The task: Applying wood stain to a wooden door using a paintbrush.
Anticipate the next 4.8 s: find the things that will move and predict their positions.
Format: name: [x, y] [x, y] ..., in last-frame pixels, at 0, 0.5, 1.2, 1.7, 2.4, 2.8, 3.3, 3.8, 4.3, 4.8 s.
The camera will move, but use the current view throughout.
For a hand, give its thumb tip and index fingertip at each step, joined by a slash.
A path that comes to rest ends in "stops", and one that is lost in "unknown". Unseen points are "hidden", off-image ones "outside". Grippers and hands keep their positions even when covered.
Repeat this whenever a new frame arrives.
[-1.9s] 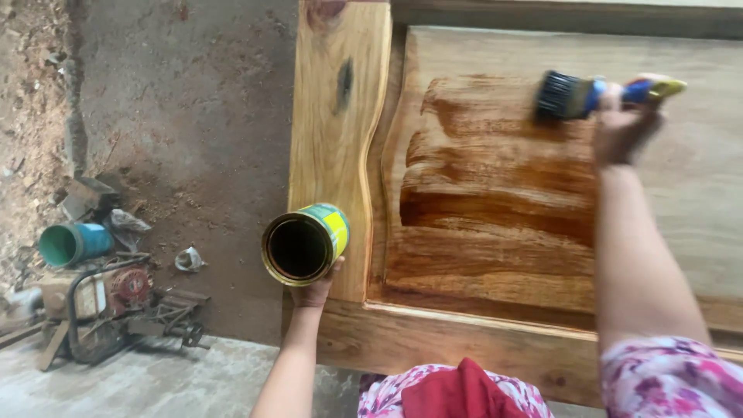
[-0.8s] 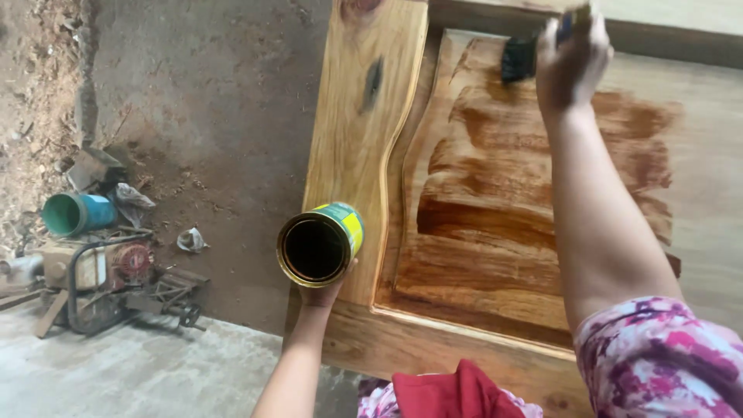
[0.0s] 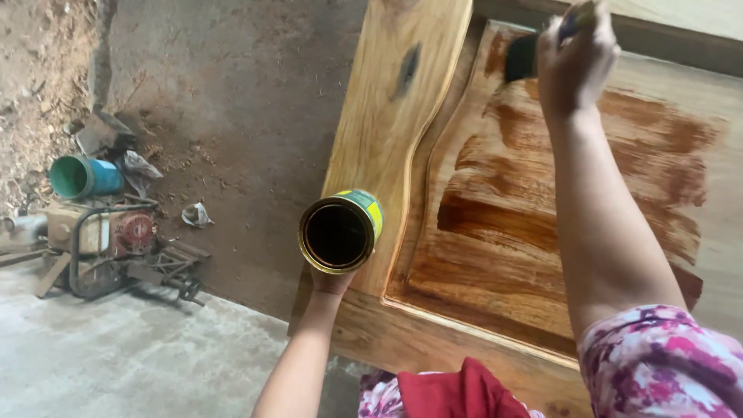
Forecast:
paintbrush with blue and yellow handle: [548, 41] [650, 62] [504, 75] [483, 244] [469, 220] [515, 119] [590, 186] [626, 258] [439, 271] [641, 336]
right hand: [564, 18]/[572, 14] [669, 43]/[685, 39] [502, 67]/[501, 71] [477, 238]/[484, 239] [466, 215]/[471, 206] [521, 107]/[529, 102] [601, 172]/[613, 174] [645, 258]/[656, 254] [428, 271]/[429, 273] [648, 323]/[651, 341]

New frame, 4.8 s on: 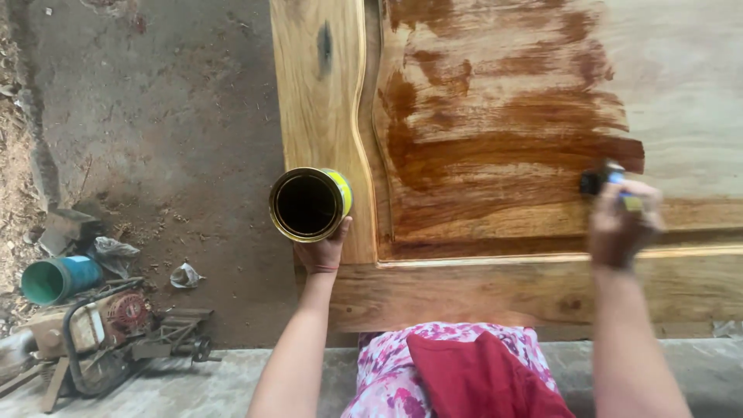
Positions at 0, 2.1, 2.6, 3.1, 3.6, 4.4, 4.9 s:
open yellow and green stain can: [310, 204] [315, 195] [311, 200] [315, 179] [303, 106] [299, 92] [303, 98]
paintbrush with blue and yellow handle: [614, 186] [590, 135] [437, 144] [545, 99] [320, 72] [291, 45] [266, 61]
left hand: [354, 218]/[307, 208] [352, 212]/[308, 188] [351, 217]/[314, 196] [355, 197]/[308, 173] [343, 134]/[293, 95] [340, 114]/[281, 81] [344, 115]/[287, 86]
right hand: [615, 173]/[624, 186] [599, 139]/[591, 125] [436, 144]/[436, 150] [554, 81]/[569, 82] [314, 69]/[317, 55] [284, 37]/[289, 37] [263, 40]/[268, 43]

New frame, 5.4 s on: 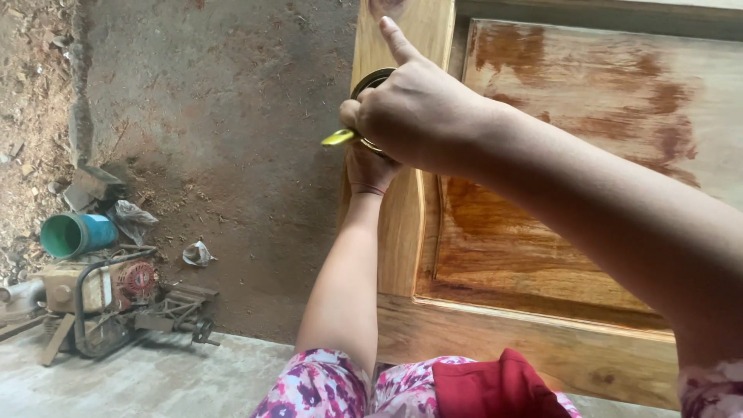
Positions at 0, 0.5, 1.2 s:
paintbrush with blue and yellow handle: [354, 131] [401, 161] [545, 83]
right hand: [371, 129]/[373, 125] [419, 138]/[419, 152] [563, 76]/[575, 72]

